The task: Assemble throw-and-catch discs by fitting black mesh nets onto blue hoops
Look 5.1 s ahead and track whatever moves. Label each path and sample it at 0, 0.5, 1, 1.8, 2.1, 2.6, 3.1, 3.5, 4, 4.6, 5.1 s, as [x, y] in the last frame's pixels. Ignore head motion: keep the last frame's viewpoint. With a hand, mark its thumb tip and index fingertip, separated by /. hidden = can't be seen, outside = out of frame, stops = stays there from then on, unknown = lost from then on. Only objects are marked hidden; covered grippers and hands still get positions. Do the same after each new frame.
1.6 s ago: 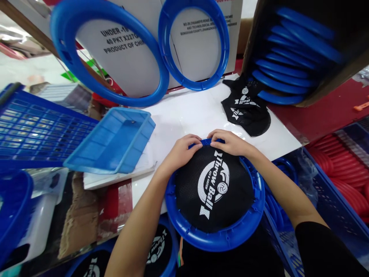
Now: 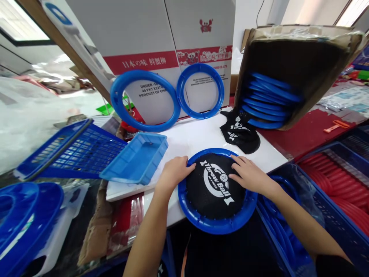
blue hoop with black Throw Ball mesh net: [217, 189] [219, 194] [218, 195] [220, 199] [220, 199] [217, 194] stops
left hand: [195, 163]/[188, 167] [209, 165]/[202, 164] [211, 172]/[210, 165] [208, 165]/[207, 164] [206, 162]/[207, 162] [203, 158]/[206, 157] [202, 156]/[204, 155] [202, 155]/[205, 155] [201, 156]/[205, 155] [197, 162]/[202, 163] [207, 166]/[209, 160]
right hand: [229, 174]/[231, 172] [227, 180]/[222, 164] [222, 169]/[219, 166] [221, 161]/[223, 163] [221, 156]/[222, 159] [221, 153]/[222, 156] [221, 153]/[222, 156] [221, 153]/[222, 157] [222, 153]/[221, 157] [219, 157]/[212, 159] [214, 166]/[209, 161]

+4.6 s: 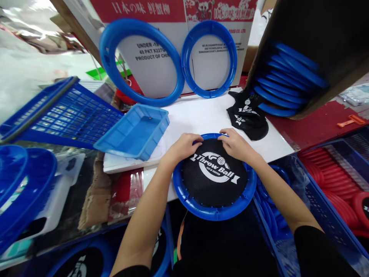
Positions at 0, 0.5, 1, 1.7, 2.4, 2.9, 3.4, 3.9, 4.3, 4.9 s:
blue hoop with black Throw Ball mesh net: [214, 175] [215, 176] [217, 181] [215, 182] [216, 182] [215, 181] [215, 180] [217, 180] [221, 186] [221, 183]
left hand: [200, 144]/[205, 145] [210, 148]/[212, 143] [212, 159]/[211, 146] [209, 141]/[210, 141] [209, 140]/[210, 137] [207, 142]/[208, 141] [207, 143]/[206, 145] [209, 148]/[207, 145] [215, 160]/[213, 156] [210, 144]/[210, 146]
right hand: [224, 141]/[216, 141] [217, 149]/[212, 144] [215, 155]/[212, 149] [215, 140]/[215, 142] [214, 139]/[215, 141] [214, 140]/[215, 142] [221, 138]/[220, 140] [227, 165]/[227, 159] [225, 164]/[225, 156] [228, 144]/[229, 146]

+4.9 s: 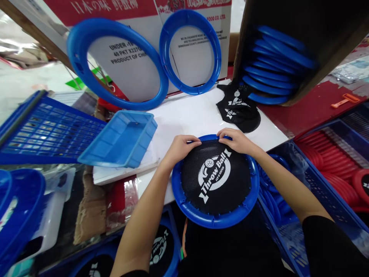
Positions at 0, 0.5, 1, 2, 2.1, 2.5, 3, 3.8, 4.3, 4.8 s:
blue hoop with black Throw Ball mesh net: [216, 180] [216, 179] [216, 179] [217, 182] [217, 184] [217, 183] [217, 182] [216, 182] [215, 181] [214, 167]
left hand: [201, 143]/[202, 144] [200, 141]/[201, 142] [200, 142]/[200, 138] [207, 147]/[208, 148] [207, 147]/[208, 149] [207, 143]/[207, 145] [204, 141]/[208, 135] [203, 143]/[208, 145] [205, 144]/[203, 144] [204, 145]/[205, 136]
right hand: [219, 140]/[221, 142] [219, 137]/[219, 139] [218, 136]/[217, 138] [212, 148]/[213, 148] [212, 147]/[213, 147] [211, 142]/[212, 143] [212, 140]/[212, 142] [212, 140]/[210, 141] [239, 154]/[241, 156] [242, 168]/[238, 158]

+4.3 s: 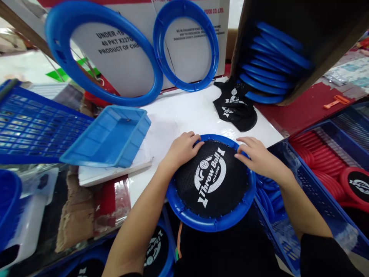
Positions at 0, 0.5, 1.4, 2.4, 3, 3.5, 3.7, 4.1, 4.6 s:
blue hoop with black Throw Ball mesh net: [211, 181] [211, 166] [210, 169] [206, 166] [204, 159] [203, 147] [199, 162] [195, 179] [195, 180]
smooth blue plastic hoop: hidden hidden [277, 49] [231, 112] [213, 137] [214, 121] [203, 145] [199, 163] [206, 163]
left hand: [202, 142]/[199, 143] [200, 143]/[202, 135] [193, 136]/[196, 137] [182, 140]/[184, 135] [207, 201]/[198, 179] [205, 165]/[208, 145] [196, 185]/[206, 164] [169, 204]/[192, 175] [169, 205]/[192, 179]
right hand: [236, 153]/[238, 155] [239, 167]/[234, 157] [286, 47]/[289, 44] [246, 146]/[236, 136] [240, 158]/[221, 146] [267, 144]/[253, 123] [264, 161]/[247, 144] [264, 174]/[243, 163] [273, 180]/[251, 168]

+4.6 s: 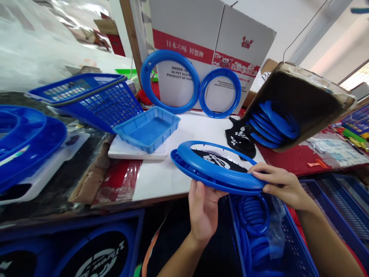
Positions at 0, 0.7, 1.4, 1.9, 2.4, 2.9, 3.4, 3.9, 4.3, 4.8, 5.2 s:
blue hoop with black Throw Ball mesh net: [218, 169] [220, 170] [220, 169] [222, 172] [220, 171] [225, 177] [230, 176] [228, 179] [230, 180] [232, 179] [232, 177]
smooth blue plastic hoop: [222, 165] [224, 168] [223, 169] [222, 173] [220, 171] [228, 169] [234, 162] [225, 173] [227, 175] [230, 174] [232, 175]
left hand: [200, 178]/[214, 170] [201, 178]/[213, 168] [193, 178]/[187, 169] [193, 185]/[183, 176] [202, 188]/[187, 173] [232, 199]/[215, 181] [241, 193]/[223, 175] [237, 196]/[220, 176] [240, 198]/[223, 183] stops
right hand: [264, 187]/[253, 173] [261, 195]/[248, 183] [237, 201]/[228, 195] [228, 204]/[218, 202] [230, 204]/[223, 198] [258, 198]/[255, 185] [268, 184]/[266, 170] [267, 203]/[262, 188] [270, 206]/[264, 191] [270, 206]/[266, 193] [270, 209]/[264, 196]

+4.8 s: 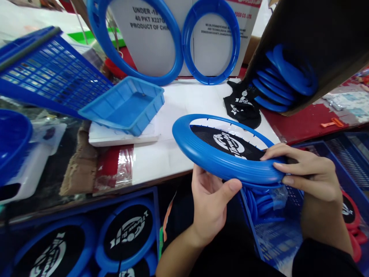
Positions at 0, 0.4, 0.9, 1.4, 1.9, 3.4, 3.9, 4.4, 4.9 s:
blue hoop with black Throw Ball mesh net: [231, 153] [232, 150] [222, 154] [215, 154] [214, 154] [221, 184] [225, 186] [234, 184] [234, 181]
smooth blue plastic hoop: [229, 148] [232, 149] [222, 154] [215, 154] [214, 154] [221, 186] [224, 187] [234, 184] [234, 182]
left hand: [241, 176]/[223, 164] [241, 177]/[223, 161] [207, 169]/[205, 164] [206, 171]/[199, 171] [209, 176]/[199, 170] [197, 196]/[206, 189] [194, 197]/[200, 187] [223, 203]/[227, 180] [222, 198]/[231, 181]
right hand: [280, 178]/[276, 165] [279, 181]/[274, 169] [256, 184]/[242, 187] [233, 190]/[225, 184] [247, 165]/[243, 161] [237, 196]/[232, 183] [258, 189]/[251, 175] [254, 194]/[247, 183] [253, 198]/[245, 180]

